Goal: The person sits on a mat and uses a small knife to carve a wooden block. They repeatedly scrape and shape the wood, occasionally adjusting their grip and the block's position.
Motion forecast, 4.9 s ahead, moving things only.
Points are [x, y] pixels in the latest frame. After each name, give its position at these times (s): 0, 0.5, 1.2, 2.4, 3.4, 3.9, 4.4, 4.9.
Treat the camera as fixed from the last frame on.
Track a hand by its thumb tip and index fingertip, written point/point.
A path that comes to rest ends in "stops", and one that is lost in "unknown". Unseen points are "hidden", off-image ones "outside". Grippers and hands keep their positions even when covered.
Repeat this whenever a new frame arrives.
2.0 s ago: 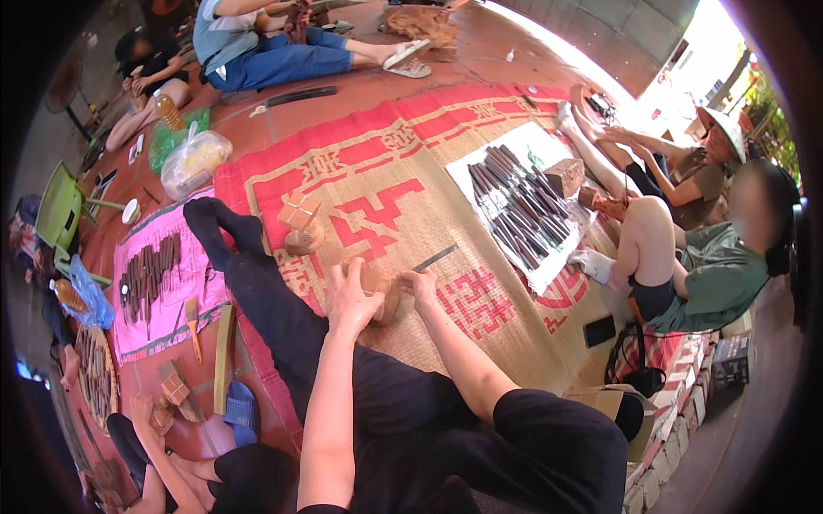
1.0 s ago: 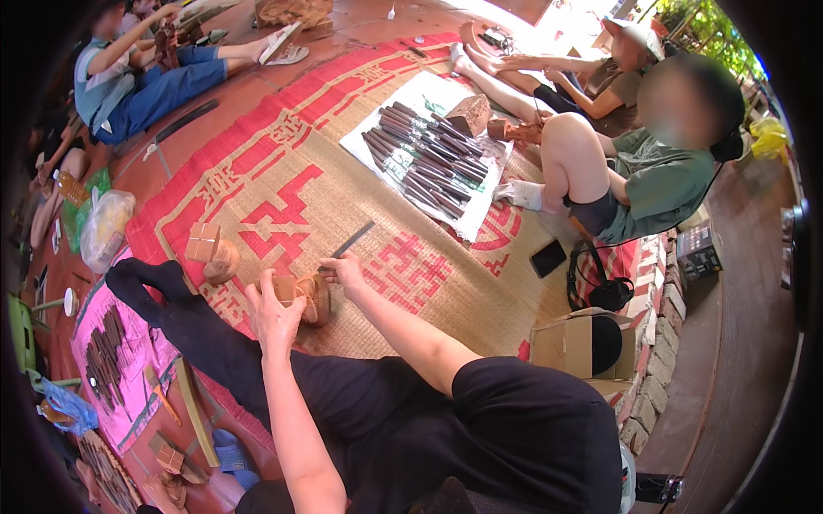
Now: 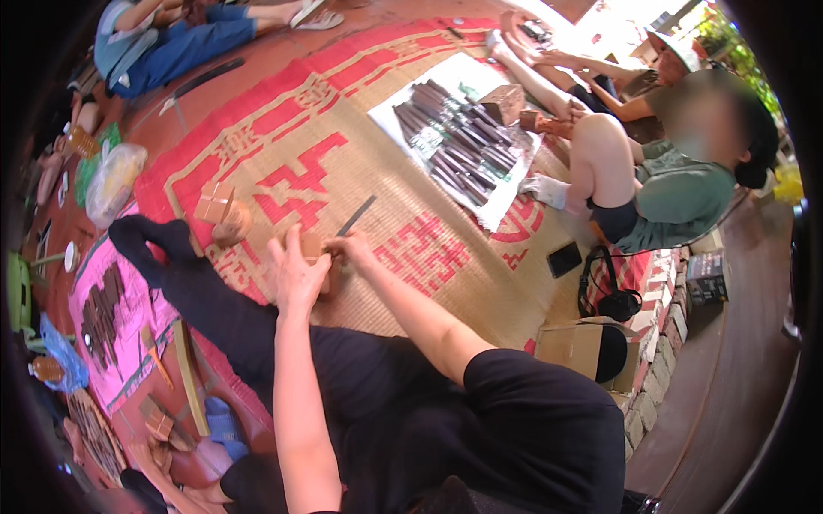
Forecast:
flat metal carving knife: [352, 220] [368, 218] [357, 217] [376, 202] [370, 203] [374, 223] [366, 212] [362, 216]
wooden carving block tied with string: [314, 257] [319, 265] [321, 265] [322, 247] [321, 242] [318, 254] [317, 248] [312, 249]
left hand: [322, 259]/[296, 227] [313, 242]/[298, 227] [315, 243]/[300, 226] [345, 262]/[318, 225] [343, 258]/[311, 224] [330, 249]/[302, 226] stops
right hand: [330, 240]/[333, 240] [338, 234]/[341, 236] [334, 236]/[336, 237] [352, 225]/[353, 219] [344, 224]/[348, 218] [343, 238]/[343, 238] [342, 234]/[344, 229] [342, 235]/[342, 229]

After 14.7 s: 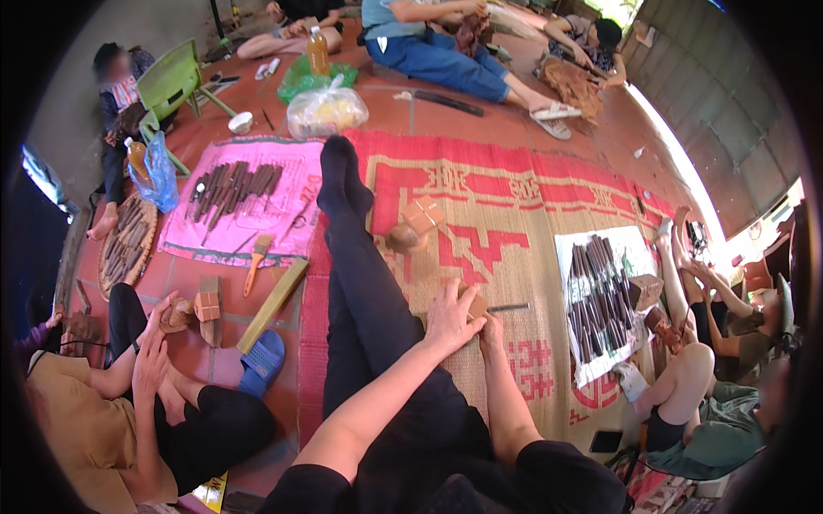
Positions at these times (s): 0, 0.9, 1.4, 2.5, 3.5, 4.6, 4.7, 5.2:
flat metal carving knife: [504, 307] [511, 319] [503, 311] [509, 324] stops
left hand: [481, 321]/[476, 288] [481, 322]/[475, 289] [480, 320]/[476, 287] [478, 314]/[473, 285] [465, 301]/[460, 281] [471, 318]/[470, 287] [474, 318]/[472, 287] [475, 325]/[472, 289]

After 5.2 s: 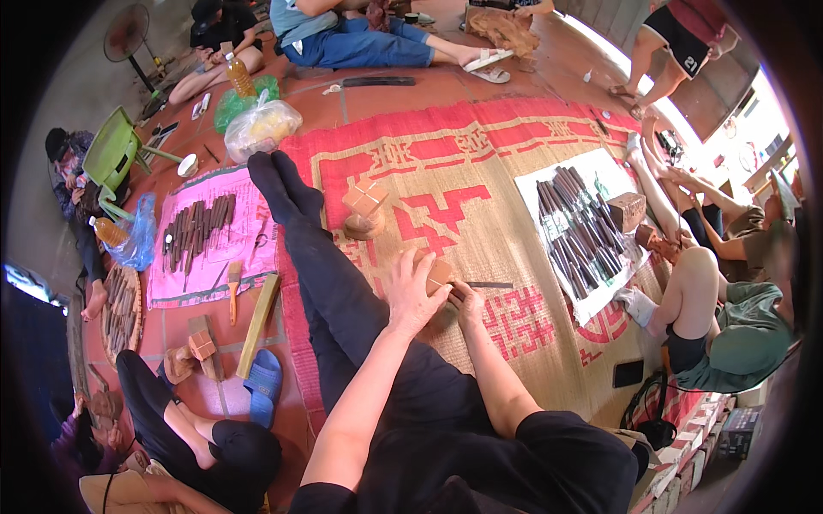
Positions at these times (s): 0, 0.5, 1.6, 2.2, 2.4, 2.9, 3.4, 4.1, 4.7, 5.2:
flat metal carving knife: [485, 284] [488, 286] [486, 278] [483, 278] [486, 283] [482, 274] [487, 279] [491, 282] [487, 268] [486, 264]

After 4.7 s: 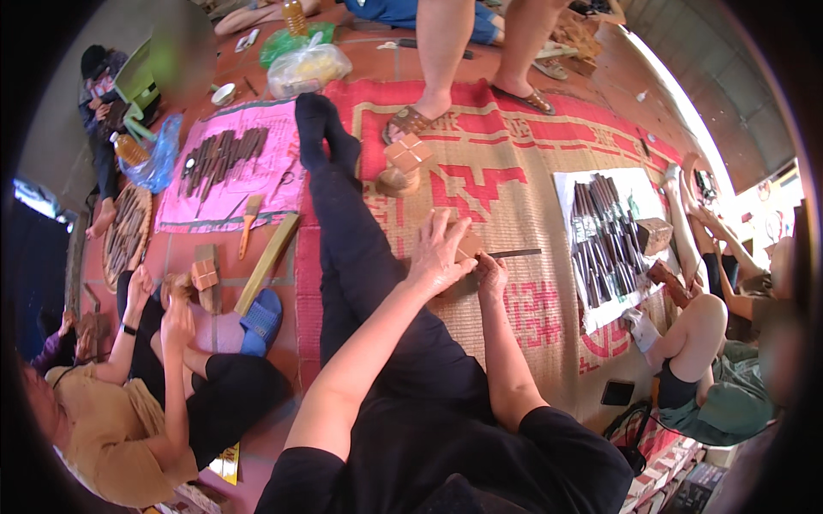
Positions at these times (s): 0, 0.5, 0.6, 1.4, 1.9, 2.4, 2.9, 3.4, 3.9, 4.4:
flat metal carving knife: [511, 253] [511, 249] [514, 248] [494, 251] [525, 263] [515, 265] [510, 261] [502, 255] [506, 268] [503, 270]
wooden carving block tied with string: [463, 252] [459, 268] [458, 263] [454, 268] [458, 259] stops
left hand: [470, 262]/[466, 220] [485, 254]/[484, 226] [487, 250]/[484, 225] [491, 257]/[491, 250] [470, 224]/[465, 212] [467, 218]/[457, 224] stops
right hand: [482, 253]/[487, 256] [482, 261]/[482, 262] [485, 259]/[484, 260] [470, 262]/[473, 251] [495, 265]/[494, 266] [487, 262]/[487, 262] [482, 256]/[482, 257] [473, 255]/[472, 256] [480, 258]/[480, 258] [477, 261]/[478, 261]

